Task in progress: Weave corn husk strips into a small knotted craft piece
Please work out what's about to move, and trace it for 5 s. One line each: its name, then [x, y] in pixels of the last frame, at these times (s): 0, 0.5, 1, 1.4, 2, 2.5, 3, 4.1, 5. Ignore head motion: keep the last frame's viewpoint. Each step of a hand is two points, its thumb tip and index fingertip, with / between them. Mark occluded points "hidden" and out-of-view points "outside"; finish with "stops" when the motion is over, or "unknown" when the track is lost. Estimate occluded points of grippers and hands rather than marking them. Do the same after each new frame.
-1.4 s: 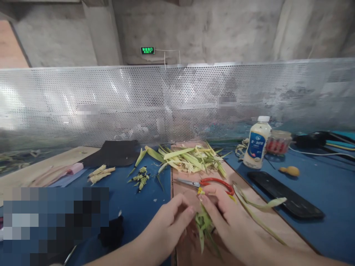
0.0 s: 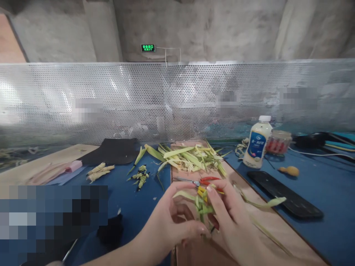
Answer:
woven green corn husk knot: [202, 207] [200, 211] [205, 219] [205, 216] [207, 221] [207, 212] [208, 215] [205, 221] [203, 216]
left hand: [207, 227]/[192, 190] [203, 222]/[199, 207] [207, 229]/[201, 217] [211, 231]/[199, 211] [213, 236]/[201, 223] [202, 221]/[194, 224] [205, 223]/[196, 224] [196, 212]/[187, 228] [188, 199]/[188, 218]

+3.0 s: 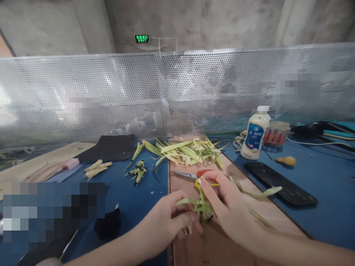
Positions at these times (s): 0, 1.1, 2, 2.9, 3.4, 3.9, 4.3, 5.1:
woven green corn husk knot: [203, 207] [200, 213] [198, 208] [184, 195] [188, 193] [184, 192] [187, 179] [189, 192]
left hand: [200, 215]/[191, 216] [191, 205]/[183, 220] [183, 192]/[183, 210] [178, 182]/[177, 193] [185, 187]/[185, 190] [179, 181]/[181, 184] [180, 181]/[176, 182] [184, 201]/[181, 201]
right hand: [202, 181]/[200, 185] [197, 184]/[198, 192] [201, 181]/[199, 186] [188, 194]/[191, 197] [192, 187]/[195, 196] [191, 188]/[196, 198] [196, 180]/[196, 191] [186, 202]/[185, 193]

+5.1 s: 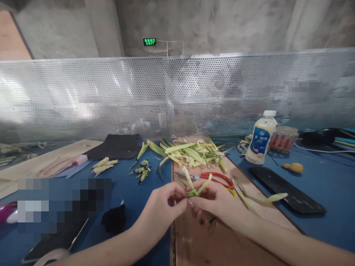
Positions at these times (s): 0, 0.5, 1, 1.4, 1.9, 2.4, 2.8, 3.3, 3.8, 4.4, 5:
woven green corn husk knot: [193, 193] [197, 195] [194, 193] [191, 186] [191, 192] [187, 194] [186, 198] [183, 195] [191, 204] [190, 198] [192, 205]
left hand: [187, 201]/[185, 201] [186, 198]/[185, 202] [190, 200]/[189, 196] [189, 196]/[188, 186] [192, 189]/[201, 196] [195, 193]/[199, 193] [195, 197]/[195, 199] [193, 194]/[192, 196] [202, 210]/[198, 212] [190, 187]/[193, 203] [189, 193]/[188, 199]
right hand: [189, 201]/[189, 193] [188, 201]/[191, 198] [193, 190]/[195, 191] [194, 189]/[189, 182] [191, 195]/[186, 176] [194, 190]/[188, 175] [197, 188]/[190, 173] [198, 185]/[189, 178] [194, 193]/[197, 204] [194, 189]/[195, 194] [189, 207]/[190, 208]

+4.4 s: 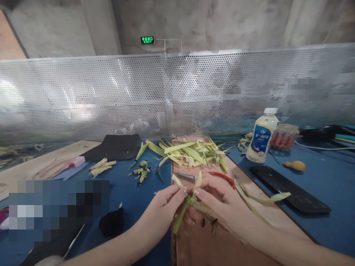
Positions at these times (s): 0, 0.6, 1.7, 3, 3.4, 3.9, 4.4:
woven green corn husk knot: [190, 200] [193, 208] [194, 196] [197, 199] [194, 199] [193, 207] [194, 208]
left hand: [190, 188]/[193, 205] [189, 195]/[188, 201] [193, 199]/[190, 192] [198, 207]/[192, 194] [192, 193]/[195, 194] [189, 193]/[192, 200] [184, 191]/[188, 194]
right hand: [195, 190]/[195, 196] [189, 210]/[190, 211] unknown

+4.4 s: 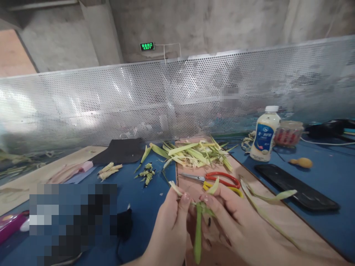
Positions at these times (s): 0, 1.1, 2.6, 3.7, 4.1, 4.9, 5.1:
woven green corn husk knot: [199, 206] [203, 203] [199, 189] [198, 193] stops
left hand: [189, 191]/[193, 193] [204, 210]/[200, 206] [193, 196]/[192, 193] [197, 205]/[191, 201] [198, 206]/[190, 201] [197, 202]/[188, 199] [197, 202]/[189, 199]
right hand: [206, 195]/[216, 211] [202, 190]/[209, 205] [201, 190]/[200, 192] [199, 194]/[198, 197] [197, 194]/[196, 198] [196, 205]/[191, 194] [198, 206]/[189, 192]

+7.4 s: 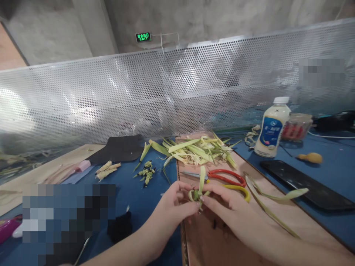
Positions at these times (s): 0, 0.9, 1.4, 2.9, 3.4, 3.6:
woven green corn husk knot: [197, 195] [194, 191] [195, 192] [196, 205] [198, 203] [198, 198]
left hand: [200, 205]/[194, 194] [198, 195]/[197, 187] [202, 202]/[199, 188] [199, 220]/[206, 212] [208, 213]/[208, 210] [207, 208]/[204, 207]
right hand: [203, 196]/[192, 189] [207, 195]/[202, 188] [206, 195]/[203, 193] [204, 202]/[201, 210] [209, 197]/[204, 184] [208, 192]/[203, 190]

